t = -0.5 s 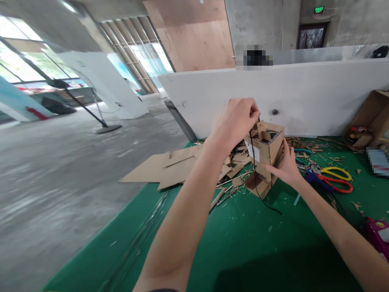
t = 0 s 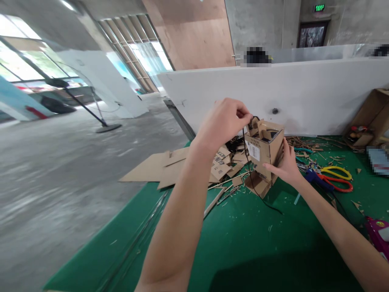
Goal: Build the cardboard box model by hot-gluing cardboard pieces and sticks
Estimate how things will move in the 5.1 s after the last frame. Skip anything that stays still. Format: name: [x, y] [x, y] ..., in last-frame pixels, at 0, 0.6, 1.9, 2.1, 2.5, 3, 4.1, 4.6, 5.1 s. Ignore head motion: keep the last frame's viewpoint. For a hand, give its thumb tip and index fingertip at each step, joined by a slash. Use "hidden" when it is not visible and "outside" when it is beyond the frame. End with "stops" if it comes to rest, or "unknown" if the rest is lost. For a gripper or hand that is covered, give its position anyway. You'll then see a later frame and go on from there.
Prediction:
black cord: [247, 158] [252, 159] [253, 158] [248, 157] [249, 158] [241, 166] [249, 167] [251, 167] [254, 167]
left hand: [250, 117]/[251, 123] [257, 113]/[259, 117] [256, 106]/[254, 112] [252, 108]/[250, 113] [250, 110]/[248, 115] [250, 138]/[249, 145] [256, 143]/[253, 150] [254, 143]/[250, 152] [256, 144]/[253, 150]
right hand: [263, 166]/[283, 137] [263, 165]/[284, 137] [263, 165]/[284, 138] [263, 165]/[283, 137] [264, 165]/[284, 137] [263, 165]/[284, 138] [261, 137]/[252, 129] [259, 130]/[253, 129] [259, 146]/[259, 145]

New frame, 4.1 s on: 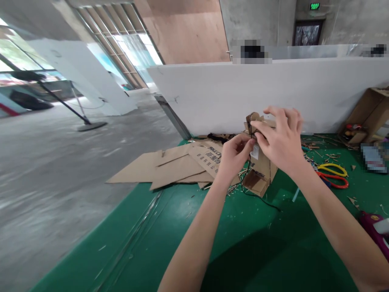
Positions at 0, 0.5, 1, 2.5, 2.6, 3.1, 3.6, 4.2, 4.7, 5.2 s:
cardboard box model: [261, 159] [262, 159] [264, 159] [264, 159] [264, 159] [264, 159] [264, 159] [265, 157] [265, 156] [272, 157]
black cord: [249, 165] [251, 165] [255, 165] [255, 169] [255, 169] [251, 167] [253, 166] [247, 141] [245, 135] [259, 167]
blue hot glue gun: [321, 178] [321, 178] [321, 178] [321, 178] [321, 178] [310, 173] [311, 171] [324, 143] [334, 130] [315, 139]
left hand: [256, 141]/[253, 148] [254, 141]/[250, 150] [256, 141]/[253, 148] [256, 146]/[258, 134] [256, 146]/[258, 138] [249, 142]/[253, 143] [248, 142]/[248, 138] [267, 146]/[242, 131] [272, 148]/[238, 127] [266, 162]/[255, 123]
right hand: [261, 134]/[252, 126] [260, 127]/[253, 127] [260, 143]/[259, 143] unknown

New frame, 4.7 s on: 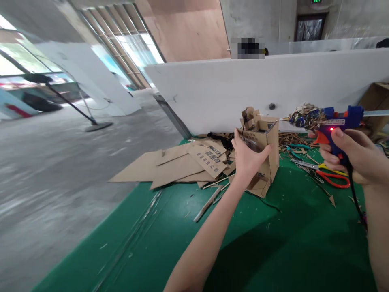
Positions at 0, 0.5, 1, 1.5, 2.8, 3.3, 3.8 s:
cardboard box model: [262, 154] [269, 156] [271, 158] [270, 158] [268, 158] [269, 162] [269, 165]
black cord: [243, 132] [257, 166] [251, 129] [250, 129] [249, 131] [250, 135] [251, 138]
blue hot glue gun: [336, 126] [314, 135] [309, 139] [310, 139] [310, 141] [329, 140] [330, 136]
left hand: [270, 146]/[236, 124] [264, 160]/[252, 120] [265, 163]/[258, 122] stops
right hand: [327, 129]/[324, 144] [308, 141]/[309, 159] [299, 146]/[317, 169] [301, 146]/[311, 168] [300, 155]/[317, 167] [314, 159]/[331, 172] [315, 153]/[317, 154]

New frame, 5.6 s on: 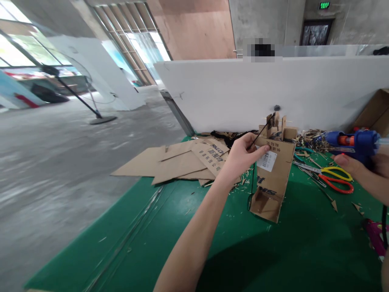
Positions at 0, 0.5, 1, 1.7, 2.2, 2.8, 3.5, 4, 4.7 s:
cardboard box model: [273, 169] [274, 169] [271, 166] [270, 167] [270, 167] [270, 166] [266, 155] [270, 158] [271, 158]
black cord: [253, 174] [253, 173] [263, 181] [265, 183] [265, 185] [263, 183] [255, 170] stops
blue hot glue gun: hidden hidden [336, 140] [310, 145] [309, 144] [317, 147] [319, 138] [303, 144] [299, 146]
left hand: [268, 147]/[257, 150] [267, 149]/[262, 153] [274, 150]/[256, 161] [273, 150]/[259, 162] [272, 150]/[259, 162] [270, 148]/[256, 161] [263, 143]/[248, 153] [266, 146]/[255, 151] [266, 147]/[254, 153]

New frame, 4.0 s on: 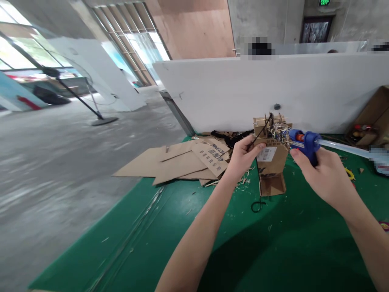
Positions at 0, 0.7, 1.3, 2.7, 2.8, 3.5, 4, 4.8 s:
blue hot glue gun: [304, 143] [300, 145] [304, 145] [302, 144] [302, 143] [304, 144] [307, 143] [317, 142]
right hand: [291, 151]/[292, 158] [286, 154]/[290, 159] [289, 152]/[301, 169] [288, 151]/[294, 160] [288, 151]/[294, 160] [288, 152]/[296, 164] [292, 152]/[299, 163] [301, 153]/[309, 161]

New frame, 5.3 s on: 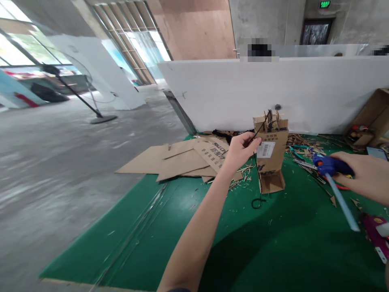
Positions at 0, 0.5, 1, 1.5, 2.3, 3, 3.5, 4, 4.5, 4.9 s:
black cord: [258, 168] [259, 166] [254, 161] [255, 162] [254, 162] [254, 162] [254, 162] [256, 162] stops
blue hot glue gun: [328, 166] [301, 180] [329, 192] [327, 163] [319, 160] [319, 161] [321, 163] [316, 160] [320, 155] [320, 154]
left hand: [261, 139]/[255, 147] [260, 139]/[256, 145] [259, 137]/[257, 143] [259, 135]/[258, 139] [257, 134]/[256, 139] [256, 135]/[255, 140] [257, 135]/[256, 140] [260, 136]/[257, 143] stops
right hand: [331, 174]/[328, 165] [306, 184]/[305, 173] [313, 186]/[317, 181] [305, 160]/[308, 167] [299, 159]/[303, 165] [299, 159]/[307, 167] [300, 160]/[305, 162] [297, 159]/[305, 162] [299, 155]/[308, 163] [301, 155]/[309, 162]

